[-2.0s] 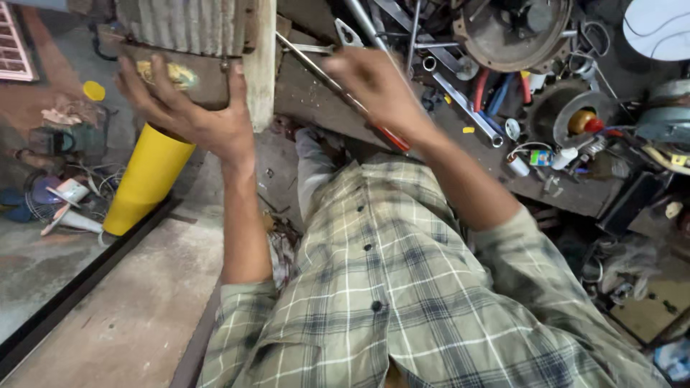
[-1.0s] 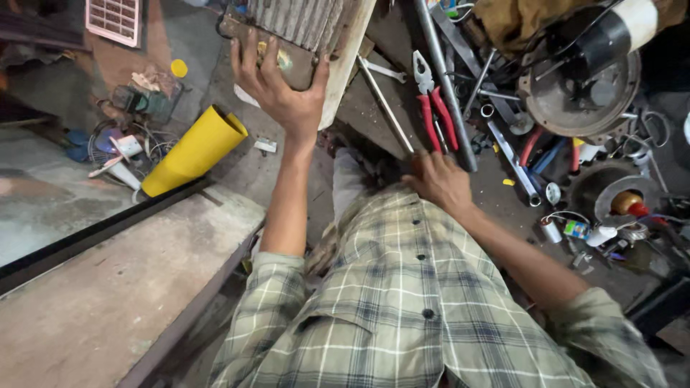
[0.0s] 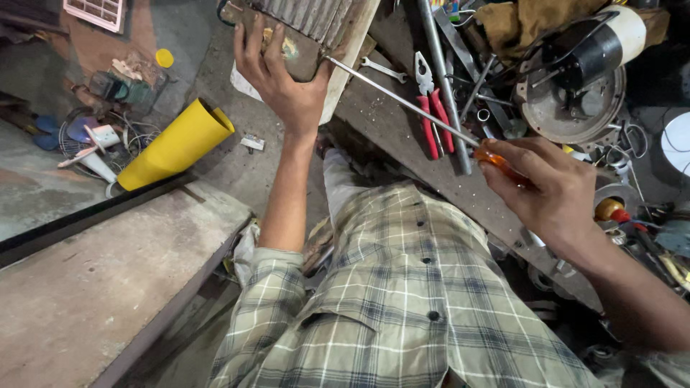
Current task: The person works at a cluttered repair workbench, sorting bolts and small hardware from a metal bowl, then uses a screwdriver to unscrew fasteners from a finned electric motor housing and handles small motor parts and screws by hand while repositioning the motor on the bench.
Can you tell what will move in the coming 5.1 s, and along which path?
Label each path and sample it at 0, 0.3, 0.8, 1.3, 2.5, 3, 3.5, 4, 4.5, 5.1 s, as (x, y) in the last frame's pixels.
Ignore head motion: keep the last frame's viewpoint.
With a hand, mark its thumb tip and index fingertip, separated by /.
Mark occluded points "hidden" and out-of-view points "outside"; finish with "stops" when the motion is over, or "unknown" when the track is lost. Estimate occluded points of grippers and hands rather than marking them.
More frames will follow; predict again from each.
long screwdriver with orange handle: (437, 121) (437, 121) (433, 124) (439, 124) (443, 136) (448, 141) (448, 139) (443, 135) (444, 126) (439, 135)
left hand: (334, 49)/(284, 31) (330, 48)/(284, 31) (330, 49)/(282, 30) (335, 53)/(282, 33) (333, 54)/(285, 37) (333, 58)/(286, 40) (334, 60)/(285, 40) (330, 60)/(283, 36) (324, 61)/(281, 39) (333, 70)/(283, 46)
right hand: (485, 170)/(491, 145) (489, 174)/(494, 146) (482, 172)/(489, 142) (503, 185)/(495, 151) (488, 194)/(509, 169) (502, 184)/(496, 183) (507, 198)/(493, 157) (494, 187)/(506, 151) (509, 179)/(469, 152) (509, 212)/(475, 157)

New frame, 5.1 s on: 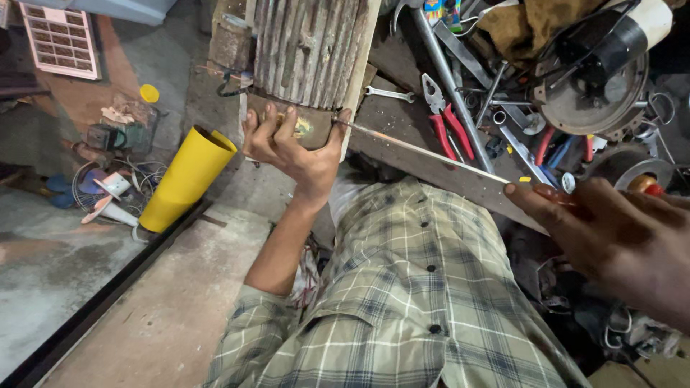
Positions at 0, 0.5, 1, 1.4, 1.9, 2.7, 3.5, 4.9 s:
long screwdriver with orange handle: (469, 168) (468, 168) (477, 164) (470, 167) (471, 165) (471, 171) (524, 76) (467, 40)
finned electric pump motor: (307, 54) (307, 54) (307, 54) (307, 54) (307, 54) (307, 54) (308, 53) (318, 34)
left hand: (346, 116)/(294, 112) (345, 116)/(295, 113) (345, 111)/(295, 109) (347, 114)/(295, 111) (350, 114)/(298, 112) (342, 113)/(296, 113) (337, 122)/(252, 107) (284, 135)/(253, 78)
right hand: (558, 244)/(514, 195) (544, 211)/(523, 186) (554, 199)/(530, 175) (557, 216)/(518, 190) (563, 238)/(524, 195) (537, 217)/(518, 181) (550, 149)/(550, 125) (375, 137)/(403, 94)

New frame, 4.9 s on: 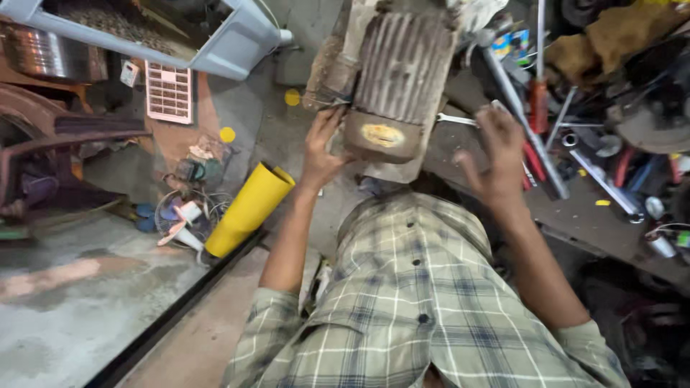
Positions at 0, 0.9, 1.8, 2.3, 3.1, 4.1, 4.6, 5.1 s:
finned electric pump motor: (401, 70) (403, 70) (394, 72) (400, 66) (403, 90) (401, 86) (405, 80) (387, 118)
white rectangular base board: (390, 84) (390, 84) (387, 86) (397, 83) (402, 98) (403, 100) (406, 100) (388, 130)
left hand: (364, 156)/(342, 108) (347, 150)/(342, 114) (399, 11)/outside outside (391, 36)/outside (371, 35)/outside (380, 37)/outside (347, 100)/(302, 78)
right hand: (452, 155)/(481, 115) (367, 168)/(394, 120) (392, 170)/(377, 175) (425, 179)/(410, 188) (424, 189)/(424, 190) (440, 172)/(426, 177) (409, 175)/(397, 174) (415, 201)/(404, 208)

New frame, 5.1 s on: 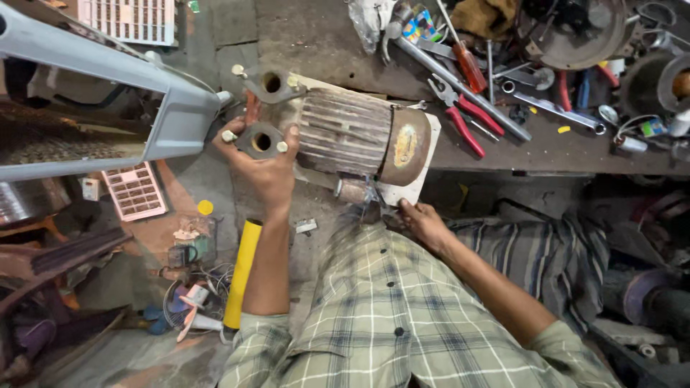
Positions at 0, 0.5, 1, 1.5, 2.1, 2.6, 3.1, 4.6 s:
finned electric pump motor: (340, 131) (351, 122) (348, 122) (348, 129) stops
small metal bolt: hidden hidden hidden hidden (327, 184) (365, 201) (313, 243) (319, 224)
left hand: (293, 131)/(244, 129) (312, 126)/(258, 123) (291, 151)/(248, 117) (290, 175)/(247, 161) (343, 170)/(330, 157) (373, 203)/(366, 195) (315, 248)/(310, 243) (313, 231)/(315, 224)
right hand: (399, 196)/(392, 207) (415, 179)/(408, 194) (441, 157)/(447, 165) unknown

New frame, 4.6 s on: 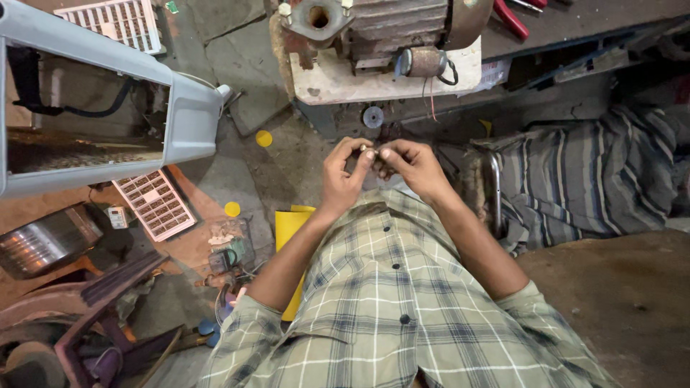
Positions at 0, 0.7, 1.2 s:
left hand: (369, 152)/(369, 145) (368, 153)/(371, 149) (354, 144)/(358, 161)
right hand: (385, 154)/(378, 155) (383, 151)/(386, 144) (377, 146)/(379, 136)

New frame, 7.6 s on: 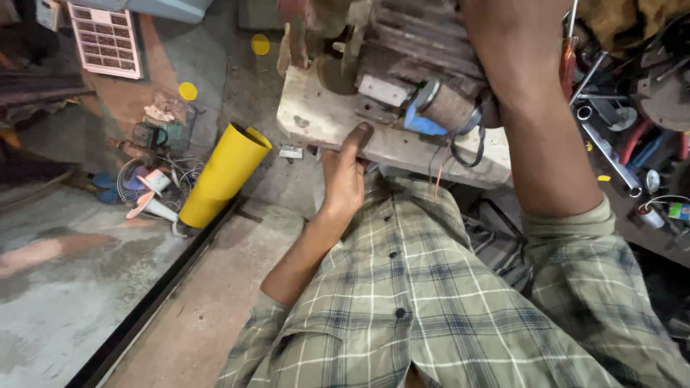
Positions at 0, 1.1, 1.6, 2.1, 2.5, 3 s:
finned electric pump motor: hidden hidden (403, 83) (401, 97) (400, 107) (400, 115)
white rectangular base board: (397, 113) (392, 130) (387, 131) (381, 133) (395, 126) (390, 127)
left hand: (363, 130)/(361, 121) (361, 147)/(358, 138) (347, 141)/(365, 140) (343, 146)/(360, 145) (337, 157)/(352, 152) (340, 141)/(353, 137)

